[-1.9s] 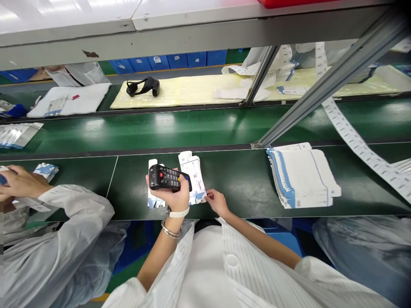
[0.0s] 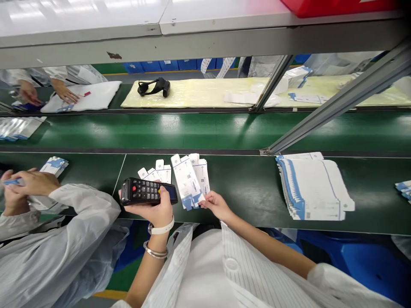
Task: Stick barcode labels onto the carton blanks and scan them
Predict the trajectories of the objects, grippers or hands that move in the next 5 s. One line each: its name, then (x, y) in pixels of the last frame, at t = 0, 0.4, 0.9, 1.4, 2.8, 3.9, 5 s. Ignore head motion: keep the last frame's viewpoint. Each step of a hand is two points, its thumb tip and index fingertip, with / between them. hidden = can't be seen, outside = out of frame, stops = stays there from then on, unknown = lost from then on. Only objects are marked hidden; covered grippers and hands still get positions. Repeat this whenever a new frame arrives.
black handheld barcode scanner: (148, 192) (157, 190) (185, 179) (166, 185) (178, 180) (162, 188) (140, 197)
white and blue carton blank: (187, 181) (162, 175) (162, 175) (162, 175) hidden hidden hidden
white and blue carton blank: (202, 176) (198, 181) (201, 179) (202, 181) (157, 183) hidden hidden
white and blue carton blank: hidden hidden hidden hidden (202, 179) (154, 174) (154, 174)
white and blue carton blank: hidden hidden hidden hidden hidden (199, 180) (177, 185)
left hand: (165, 188)/(123, 191) (172, 185)/(134, 185) (198, 179)/(170, 174) (181, 183)/(146, 180) (192, 179)/(161, 174) (179, 184)/(140, 183) (160, 189)/(111, 198)
right hand: (200, 200)/(204, 201) (199, 204)/(200, 204) (207, 206)/(211, 206) (213, 203)/(214, 208) (208, 206)/(210, 196) (196, 207)/(198, 210) (191, 203)/(195, 203)

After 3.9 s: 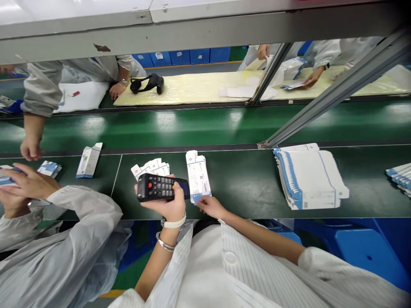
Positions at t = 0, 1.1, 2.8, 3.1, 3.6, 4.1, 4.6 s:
black handheld barcode scanner: (162, 187) (139, 198) (120, 209) (133, 202) (156, 192) (176, 183) (145, 194)
white and blue carton blank: (198, 177) (177, 184) (134, 182) (134, 182) hidden hidden hidden
white and blue carton blank: hidden (198, 174) (161, 177) (160, 173) stops
white and blue carton blank: hidden hidden (197, 177) (198, 177) (200, 176) (201, 177) (179, 175)
left hand: (179, 182)/(138, 184) (160, 189)/(109, 201) (143, 198)/(86, 215) unknown
right hand: (197, 204)/(199, 207) (192, 201)/(196, 200) (183, 197)/(186, 198) (193, 202)/(194, 201) (206, 202)/(210, 198) (212, 199)/(214, 200) (191, 192)/(193, 193)

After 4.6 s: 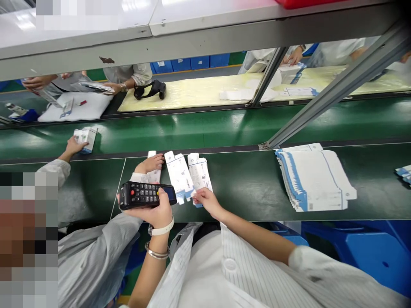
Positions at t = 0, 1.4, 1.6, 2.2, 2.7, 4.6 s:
black handheld barcode scanner: (147, 195) hidden (179, 180) (175, 182) (179, 183) hidden
white and blue carton blank: (180, 176) (167, 169) (167, 169) (167, 169) (167, 169) hidden
right hand: (193, 193)/(195, 195) (193, 198)/(195, 194) (209, 199)/(212, 197) (217, 199)/(218, 199) (206, 203)/(209, 200) (213, 202)/(215, 205)

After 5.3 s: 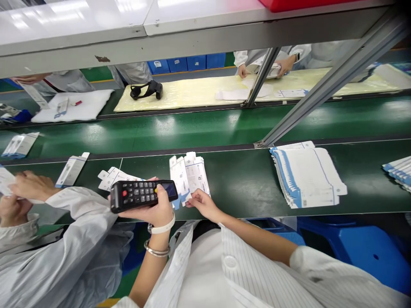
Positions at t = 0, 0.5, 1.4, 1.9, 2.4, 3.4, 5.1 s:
black handheld barcode scanner: (143, 194) (176, 184) hidden hidden (147, 184) (169, 179) (169, 175)
white and blue carton blank: (180, 181) (152, 175) (152, 175) (152, 175) (152, 175) (152, 175) hidden
white and blue carton blank: (198, 175) (197, 177) hidden hidden (192, 183) (196, 177) (148, 187)
left hand: (162, 184)/(114, 196) (189, 182)/(159, 181) unknown
right hand: (188, 199)/(192, 200) (209, 199)/(212, 196) unknown

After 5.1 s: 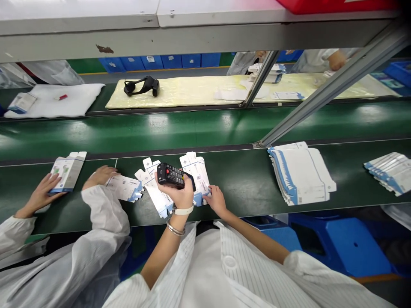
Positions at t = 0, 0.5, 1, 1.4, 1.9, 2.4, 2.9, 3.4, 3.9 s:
black handheld barcode scanner: (174, 176) (172, 181) (156, 188) (173, 180) (174, 182) (170, 183) (182, 179) (169, 186) (181, 183)
white and blue carton blank: (196, 177) (199, 177) (183, 184) (155, 190) stops
left hand: (57, 164)/(53, 160) (184, 179)/(152, 177) (172, 184)/(135, 187) (185, 178)/(154, 177) (186, 179)/(155, 180) (184, 179)/(150, 181) (195, 179)/(167, 176) (183, 184)/(152, 184) (193, 182)/(164, 179)
right hand: (206, 196)/(208, 188) (206, 197)/(209, 190) (199, 196)/(200, 198) (207, 196)/(209, 191) (211, 195)/(210, 196) (201, 199)/(203, 196) (209, 201)/(212, 195) (214, 200)/(215, 201) (209, 201)/(211, 196)

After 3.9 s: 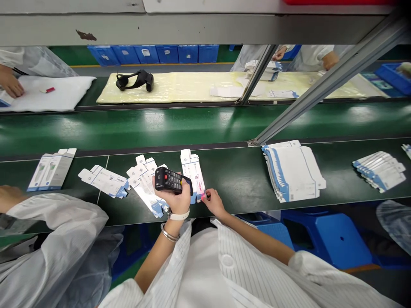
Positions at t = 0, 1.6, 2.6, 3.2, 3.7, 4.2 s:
black handheld barcode scanner: (171, 181) (177, 180) (158, 188) (179, 181) (165, 191) (178, 187)
white and blue carton blank: (193, 175) (151, 188) hidden hidden hidden hidden
white and blue carton blank: hidden (195, 175) (184, 180) (159, 195) stops
left hand: (185, 180)/(155, 177) (191, 179)/(160, 176) (180, 177)/(138, 178) (192, 182)/(163, 177) (182, 186)/(143, 186) (192, 185)/(161, 182)
right hand: (202, 199)/(204, 194) (201, 202)/(205, 196) (190, 200)/(193, 203) (203, 201)/(205, 194) (207, 199)/(210, 202) (195, 206)/(198, 207)

